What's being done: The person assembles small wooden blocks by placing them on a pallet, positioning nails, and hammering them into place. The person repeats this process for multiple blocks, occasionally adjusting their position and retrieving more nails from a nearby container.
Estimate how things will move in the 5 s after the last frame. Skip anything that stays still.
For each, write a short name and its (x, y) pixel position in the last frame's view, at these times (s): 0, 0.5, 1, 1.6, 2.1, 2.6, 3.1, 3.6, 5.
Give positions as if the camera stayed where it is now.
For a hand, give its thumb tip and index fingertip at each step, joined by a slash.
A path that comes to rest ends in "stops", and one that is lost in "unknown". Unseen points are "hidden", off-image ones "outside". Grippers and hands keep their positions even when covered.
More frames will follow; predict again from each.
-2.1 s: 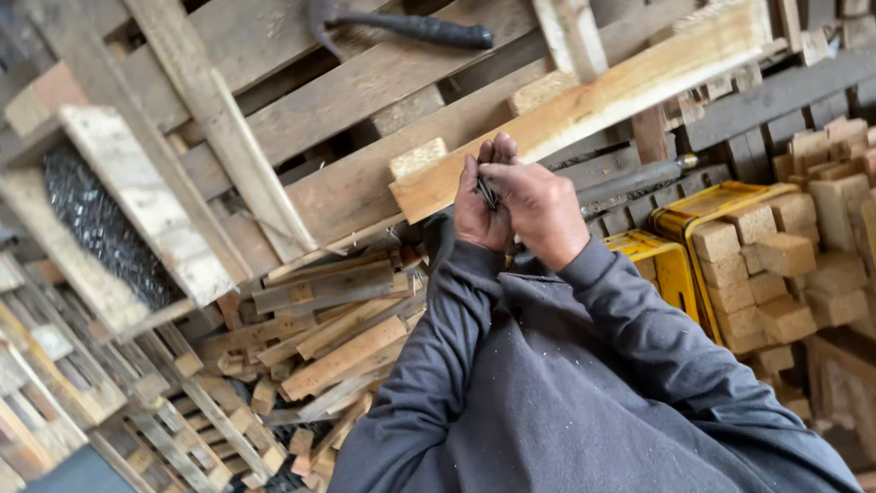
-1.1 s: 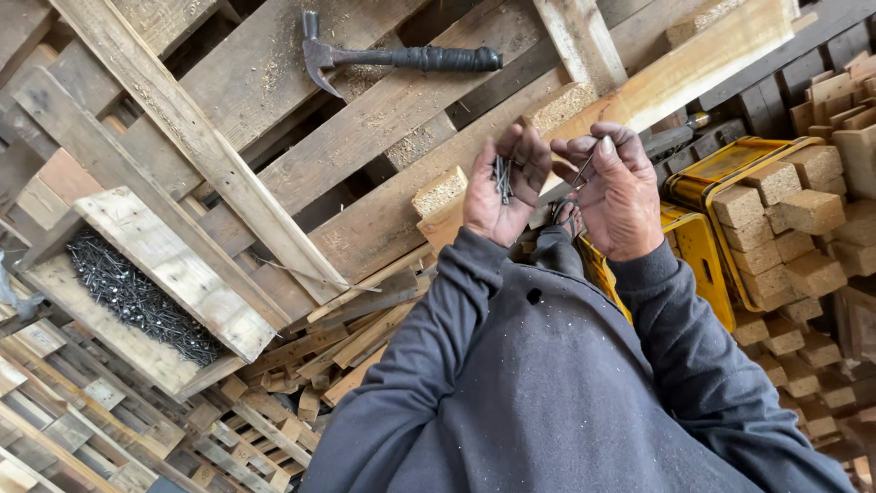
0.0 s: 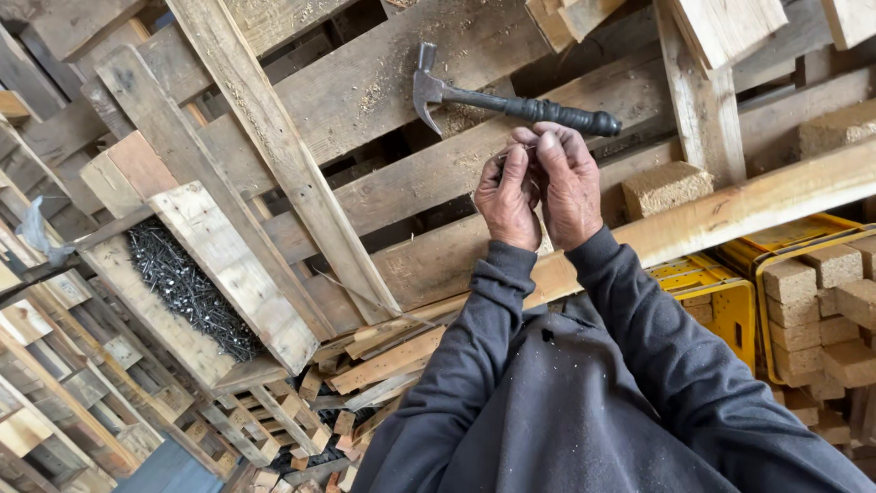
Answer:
claw hammer with black grip: (500, 104) (486, 120) (832, 296) (755, 285) outside outside outside (835, 325) (770, 255)
bunch of nails: (527, 171) (507, 210) (770, 179) (817, 160) (854, 178) (854, 178) (847, 163) (834, 154) (825, 172)
left hand: (516, 153)/(521, 153) (521, 204)/(521, 197) (796, 185)/(793, 177) (850, 162)/(832, 150) outside (867, 179)/outside outside/(872, 148) (857, 129)/outside (849, 153)/(851, 152)
right hand: (548, 139)/(540, 127) (523, 157)/(535, 132) (768, 330)/(759, 322) (741, 327)/(728, 320) (839, 348)/(808, 334) outside outside/(859, 338) (802, 363)/(770, 352) (748, 303)/(733, 309)

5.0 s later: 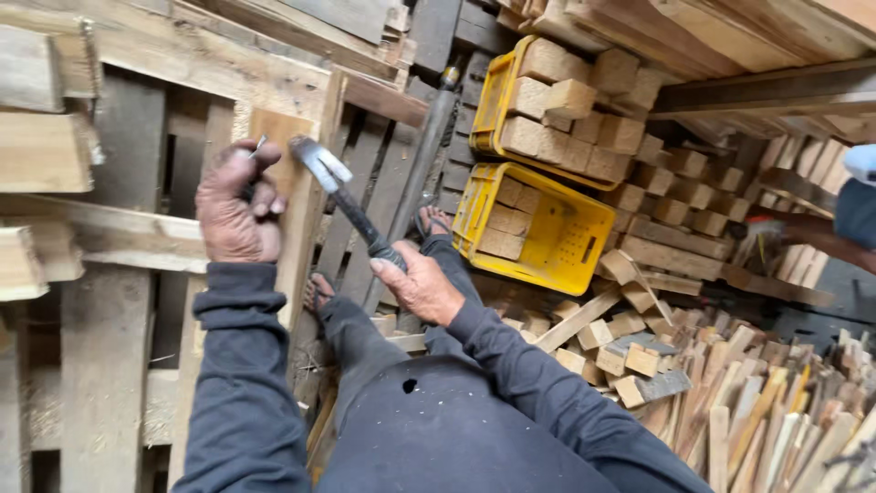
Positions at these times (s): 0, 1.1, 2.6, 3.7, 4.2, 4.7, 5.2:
claw hammer with black grip: (356, 216) (399, 185) (427, 232) (411, 205) (421, 157) (395, 169) (379, 184)
bunch of nails: (250, 178) (287, 148) (259, 131) (260, 172) (263, 170) (251, 169) (260, 175)
left hand: (234, 160)/(249, 146) (301, 133)/(294, 116) (279, 137)/(279, 115) (264, 160)/(262, 156) (259, 152)/(258, 147) (259, 161)/(261, 161) (267, 157)/(265, 167)
right hand: (381, 264)/(392, 267) (408, 247)/(409, 251) (441, 284)/(438, 299) (416, 267)/(406, 265) (431, 193)/(436, 212) (408, 201)/(422, 217) (394, 213)/(408, 220)

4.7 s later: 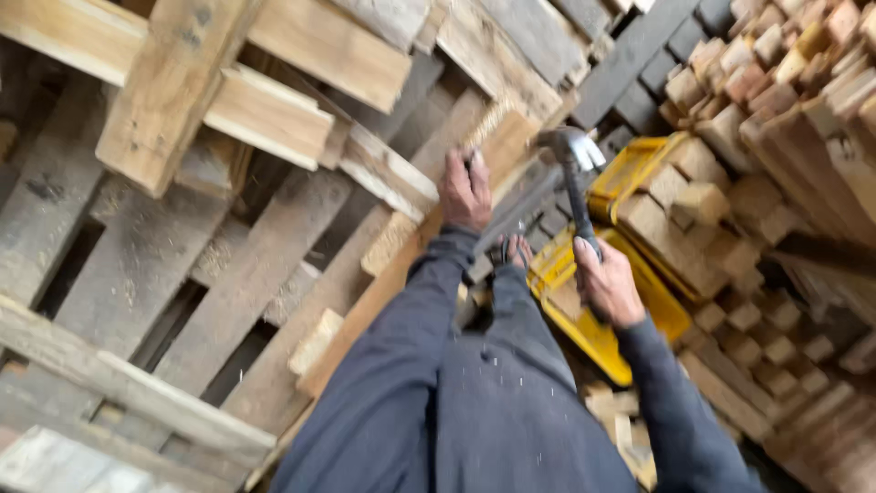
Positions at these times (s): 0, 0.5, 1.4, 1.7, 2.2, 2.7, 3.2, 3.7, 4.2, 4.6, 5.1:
claw hammer with black grip: (579, 208) (560, 214) (555, 216) (770, 274) (791, 266) (802, 249) (785, 220) (556, 201) (457, 235) (299, 206) (317, 203)
bunch of nails: (468, 159) (472, 166) (484, 152) (461, 147) (447, 135) (443, 131) (443, 127) (434, 134) (379, 271) (341, 318) hidden
left hand: (479, 156)/(477, 156) (486, 155)/(478, 162) (502, 148)/(498, 141) (476, 129)/(478, 121) (455, 117)/(451, 121) (451, 113)/(452, 113) (448, 113)/(452, 112) (437, 110)/(444, 119) (355, 245)/(369, 249) (335, 297)/(345, 297) (388, 266)/(380, 257)
right hand: (578, 238)/(578, 256) (563, 242)/(566, 252) (552, 266)/(553, 268) (663, 301)/(628, 270) (802, 321)/(691, 254) (798, 269)/(712, 233) (718, 251)/(675, 224) (546, 241)/(551, 254) (473, 285)/(489, 272) (339, 211)/(331, 181) (457, 270)/(478, 245)

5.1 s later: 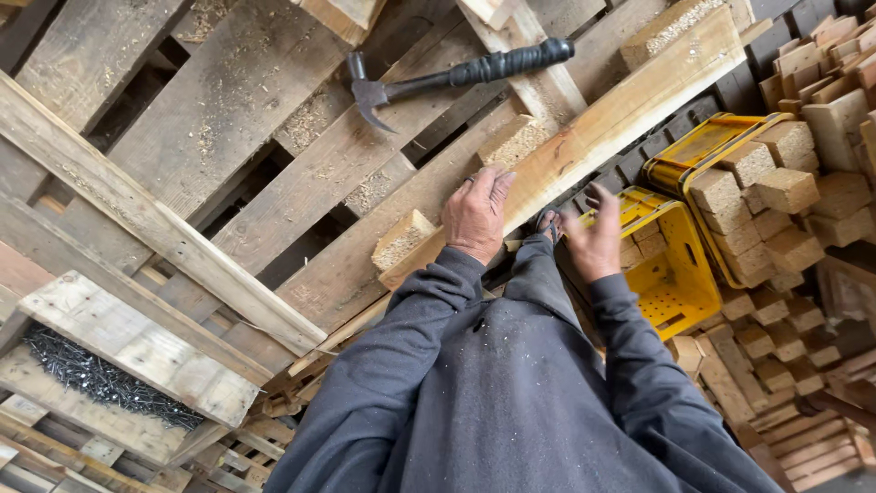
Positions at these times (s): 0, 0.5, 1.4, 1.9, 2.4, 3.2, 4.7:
claw hammer with black grip: (449, 78) (449, 78) (449, 78) (449, 78) (443, 79) (447, 124) (638, 180)
bunch of nails: hidden hidden hidden hidden (455, 191) (465, 246) (469, 146)
left hand: (511, 177)/(499, 165) (528, 222)/(478, 160) (516, 210)/(479, 160) (513, 195)/(482, 159) (450, 180)/(461, 160) (460, 230)/(461, 223) (471, 141)/(459, 146)
right hand: (565, 203)/(594, 179) (488, 206)/(542, 161) (494, 203)/(546, 164) (513, 211)/(568, 170) (508, 94)/(499, 63) (525, 165)/(538, 136) (668, 221)/(683, 195)

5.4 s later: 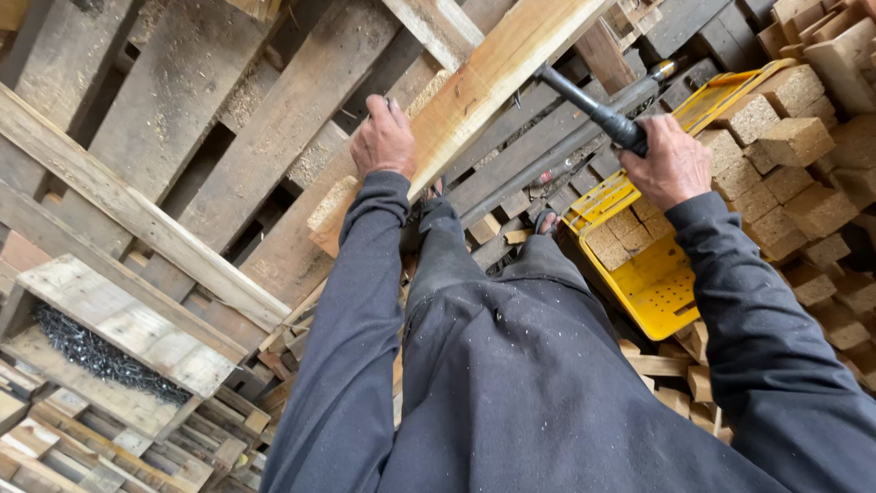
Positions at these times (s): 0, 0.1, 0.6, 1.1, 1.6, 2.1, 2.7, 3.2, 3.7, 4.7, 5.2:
claw hammer with black grip: (586, 104) (581, 107) (572, 200) (530, 161) (529, 160) (541, 138) (514, 147) (503, 142) (519, 142) stops
bunch of nails: (389, 104) (386, 104) (371, 109) (440, 101) (452, 102) (405, 89) (393, 75) (395, 72) (394, 70) (395, 68) (396, 112)
left hand: (393, 102)/(385, 108) (393, 99)/(385, 107) (384, 91)/(383, 104) (457, 96)/(452, 89) (466, 99)/(461, 90) (410, 75)/(417, 71) (393, 66)/(386, 53) (392, 57)/(395, 59) (395, 54)/(398, 60) (396, 53)/(397, 58) (412, 97)/(418, 101)
right hand: (616, 157)/(632, 130) (616, 156)/(630, 131) (576, 260)/(584, 245) (527, 214)/(537, 207) (525, 213)/(540, 212) (528, 196)/(538, 198) (536, 176)/(547, 190) (529, 167)/(533, 172) (529, 169)/(541, 172) (523, 179)/(536, 180) (517, 182)/(523, 185)

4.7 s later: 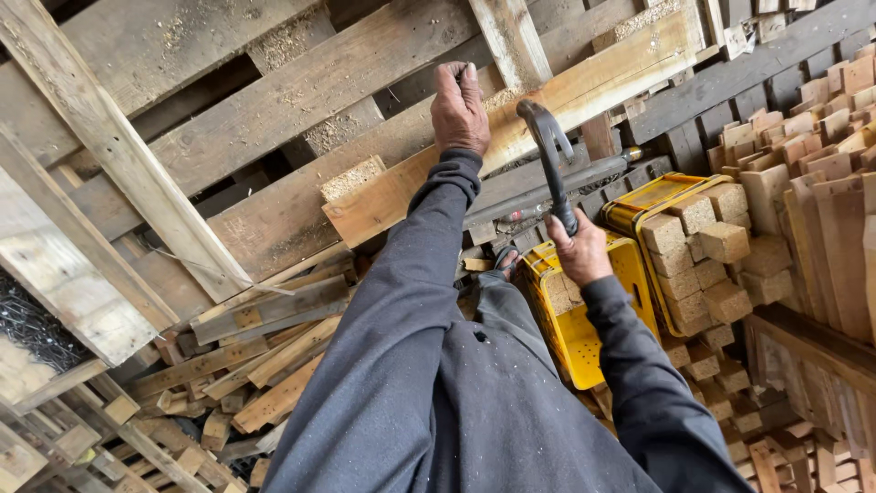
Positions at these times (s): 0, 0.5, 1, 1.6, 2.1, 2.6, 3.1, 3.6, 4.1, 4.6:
claw hammer with black grip: (553, 175) (548, 178) (536, 203) (550, 209) (607, 214) (672, 189) (722, 193) (612, 194) (560, 223) (448, 81)
bunch of nails: (460, 77) (450, 117) (452, 139) (477, 157) (479, 149) (444, 100) (448, 92) (444, 89) (448, 87) (305, 177)
left hand: (467, 64)/(464, 69) (470, 108)/(473, 114) (470, 136)/(472, 135) (498, 156)/(499, 145) (492, 144)/(494, 129) (450, 87)/(445, 80) (455, 83)/(450, 67) (451, 84)/(451, 75) (456, 70)/(449, 74) (314, 160)/(329, 156)
right hand: (550, 215)/(556, 219) (535, 216)/(535, 221) (524, 241)/(525, 243) (536, 260)/(535, 265) (575, 274)/(567, 281) (620, 262)/(606, 269) (645, 256)/(640, 257) (584, 255)/(583, 270) (536, 261)/(537, 273) (468, 136)/(490, 110)

